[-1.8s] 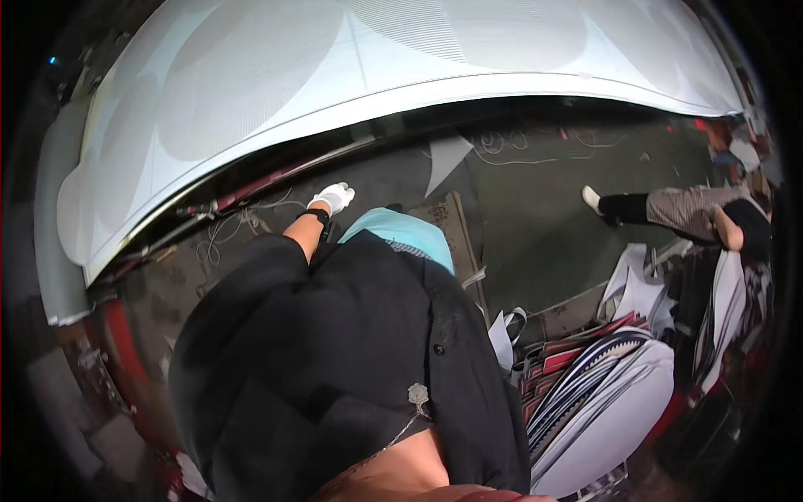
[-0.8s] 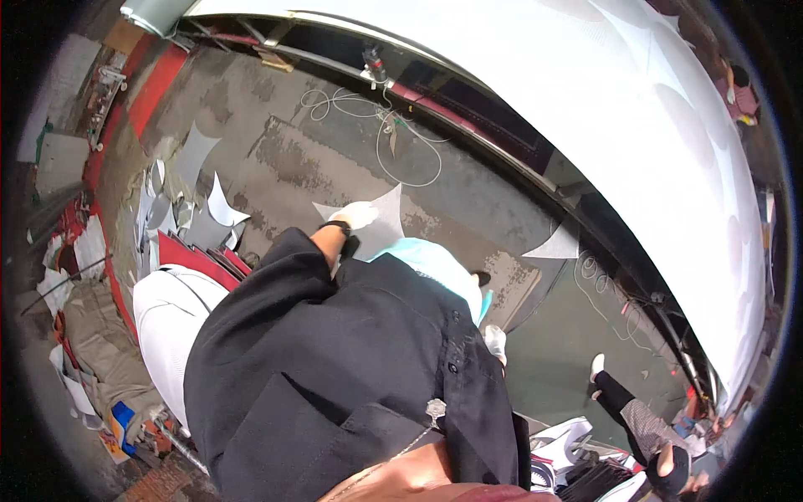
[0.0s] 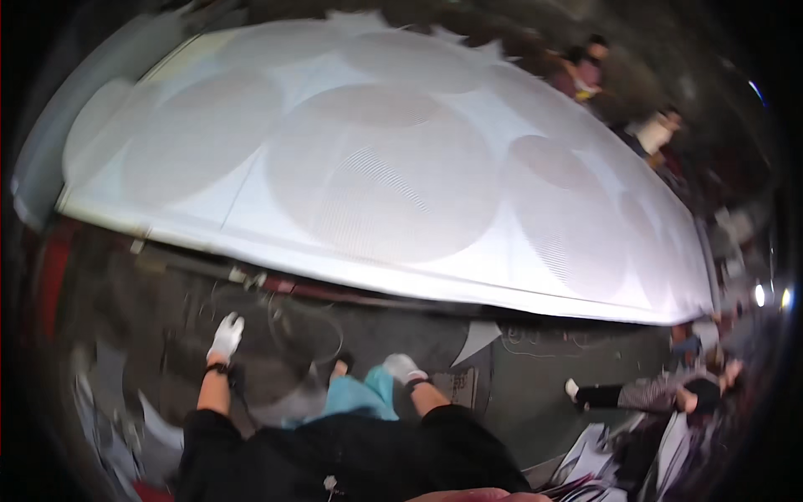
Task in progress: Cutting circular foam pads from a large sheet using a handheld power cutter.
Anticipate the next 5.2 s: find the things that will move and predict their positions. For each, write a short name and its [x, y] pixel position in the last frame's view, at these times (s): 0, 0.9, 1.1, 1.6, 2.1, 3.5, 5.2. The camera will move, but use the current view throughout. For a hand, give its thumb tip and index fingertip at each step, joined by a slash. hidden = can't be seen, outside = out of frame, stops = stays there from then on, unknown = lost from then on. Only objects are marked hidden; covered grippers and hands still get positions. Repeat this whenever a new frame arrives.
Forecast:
yellow electric rotary cutter: hidden hidden hidden hidden [360, 381] [551, 425] [616, 346]
left hand: [248, 311]/[244, 307] [282, 210]/[273, 194] [285, 215]/[275, 198] [287, 217]/[277, 200] [281, 214]/[272, 198] [376, 275]/[367, 244] [450, 280]/[427, 259]
right hand: [393, 363]/[393, 366] [334, 320]/[337, 319] [330, 308]/[334, 308] [322, 293]/[320, 296] [362, 380]/[354, 376] [518, 440]/[536, 406] [614, 365]/[602, 350]

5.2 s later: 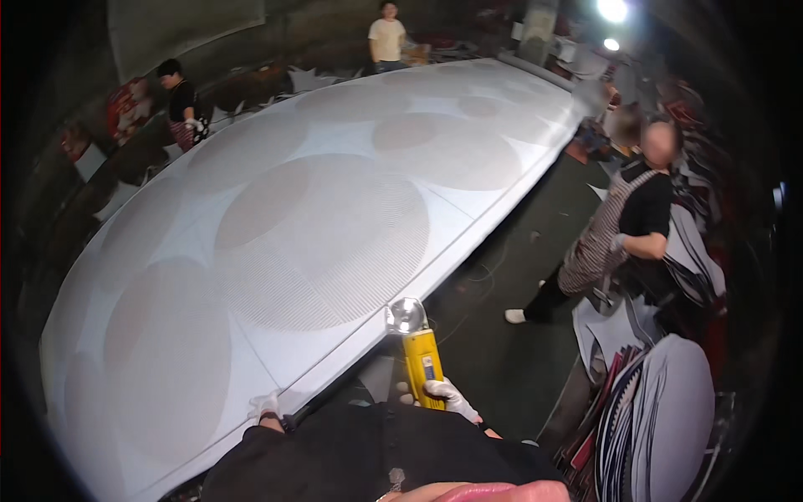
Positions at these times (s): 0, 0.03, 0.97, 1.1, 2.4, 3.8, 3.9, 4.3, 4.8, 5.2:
yellow electric rotary cutter: [420, 355] [421, 355] hidden hidden [404, 356] [425, 396] [430, 401] [421, 400] [421, 388] [419, 388]
left hand: [273, 402]/[245, 405] [274, 401]/[246, 404] [282, 395]/[248, 400] [281, 394]/[249, 401] [275, 399]/[258, 402] [257, 385]/[249, 385] [237, 339]/[221, 334] [289, 368]/[278, 361] [286, 370]/[270, 364] [275, 384]/[267, 385]

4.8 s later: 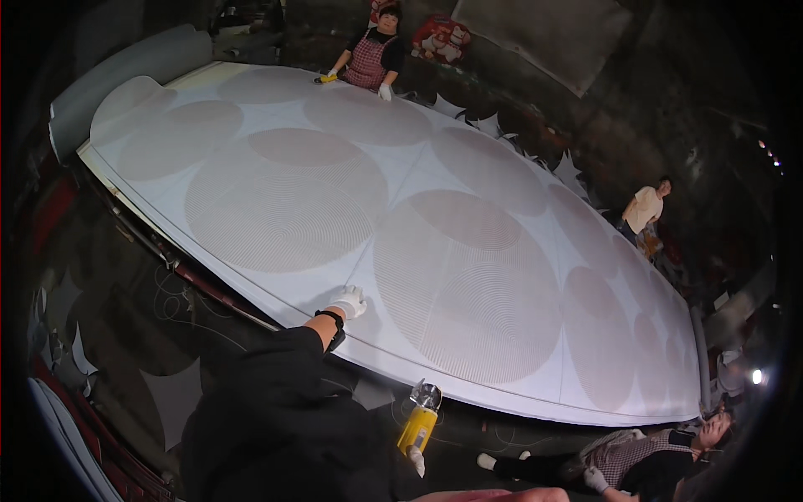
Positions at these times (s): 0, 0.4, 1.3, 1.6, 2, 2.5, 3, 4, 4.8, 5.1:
yellow electric rotary cutter: [420, 422] [421, 420] [423, 419] [410, 408] [412, 433] [409, 422] [419, 413] [406, 414] stops
left hand: [363, 309]/[357, 294] [345, 305]/[337, 299] [341, 297]/[331, 292] [388, 262]/[383, 251] [468, 315]/[462, 314] [425, 308]/[414, 312] [386, 253]/[389, 259] [337, 360]/[330, 377] [347, 364]/[348, 375] [343, 309]/[348, 309]
right hand: [416, 451]/[406, 441] [421, 449]/[410, 440] [424, 447]/[409, 433] [412, 432]/[394, 420] [395, 445]/[381, 433] [395, 445]/[385, 436] [423, 436]/[399, 431] [400, 434]/[383, 422] [396, 443]/[382, 429] [404, 443]/[387, 430]

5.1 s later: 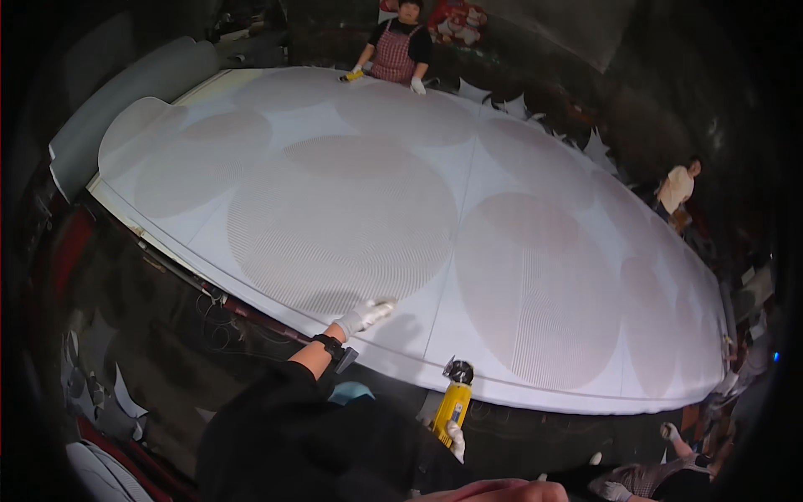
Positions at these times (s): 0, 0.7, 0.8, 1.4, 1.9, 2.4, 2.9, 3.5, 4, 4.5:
large white foam sheet with printed circles: [483, 195] [483, 195] [483, 195] [483, 195] [483, 195] [483, 195] [483, 195] [483, 195] [447, 217] [427, 224]
left hand: [398, 312]/[401, 310] [360, 324]/[353, 315] [364, 306]/[354, 301] [390, 290]/[384, 278] [380, 329]/[373, 315] [371, 330]/[362, 313] [387, 352]/[374, 360] [366, 340]/[370, 348] [355, 334]/[360, 336] [361, 342]/[362, 349]

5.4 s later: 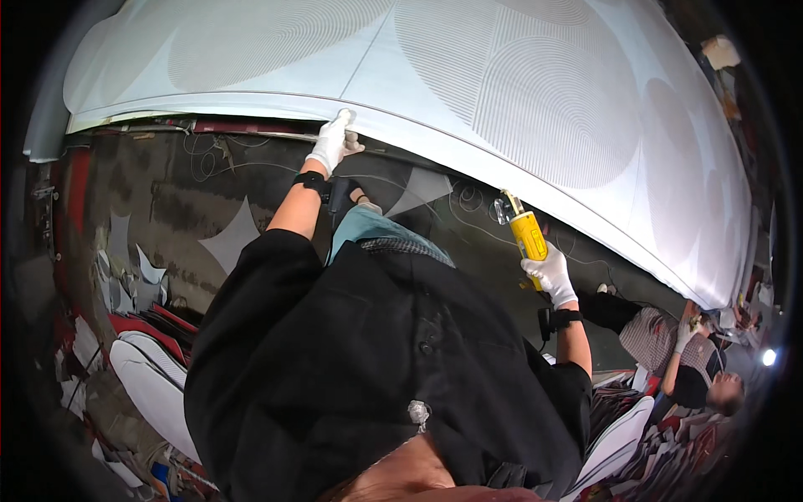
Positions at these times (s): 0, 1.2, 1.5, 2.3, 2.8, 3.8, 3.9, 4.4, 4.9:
yellow electric rotary cutter: [526, 233] [507, 215] [499, 214] [530, 214] outside hidden hidden hidden hidden
large white foam sheet with printed circles: [439, 38] [70, 182] hidden hidden hidden hidden hidden hidden hidden
left hand: [346, 110]/[353, 122] [338, 178]/[346, 198] [300, 138]/[307, 149] [242, 2]/outside [80, 283]/[62, 215] [95, 433]/[77, 411] [94, 435]/[77, 415] [82, 428]/[70, 414] unknown
right hand: [523, 261]/[529, 249] [515, 254]/[522, 227] [501, 258]/[508, 230] [477, 295]/[491, 268] outside unknown

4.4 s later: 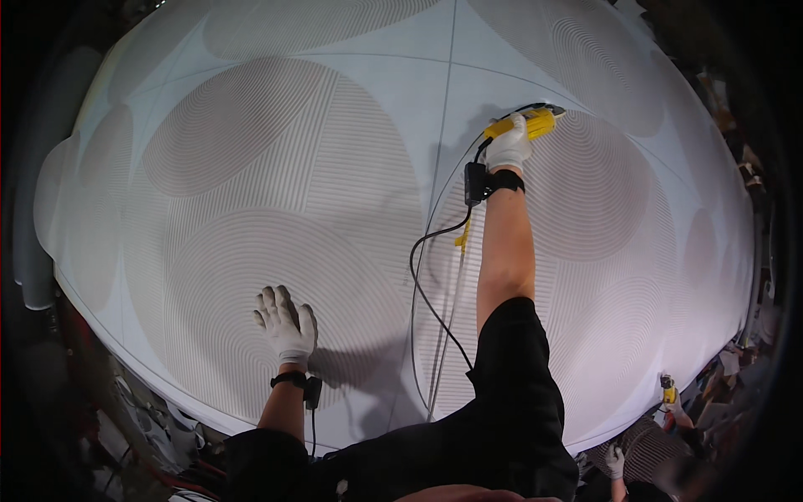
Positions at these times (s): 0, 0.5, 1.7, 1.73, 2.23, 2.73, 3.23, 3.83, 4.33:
yellow electric rotary cutter: [529, 124] [469, 135] [474, 17] [476, 39] hidden hidden [93, 448] [75, 388] [79, 367]
right hand: [512, 117]/[510, 121] [451, 116]/[446, 121] [459, 22]/[418, 60] [458, 56]/[408, 88] unknown

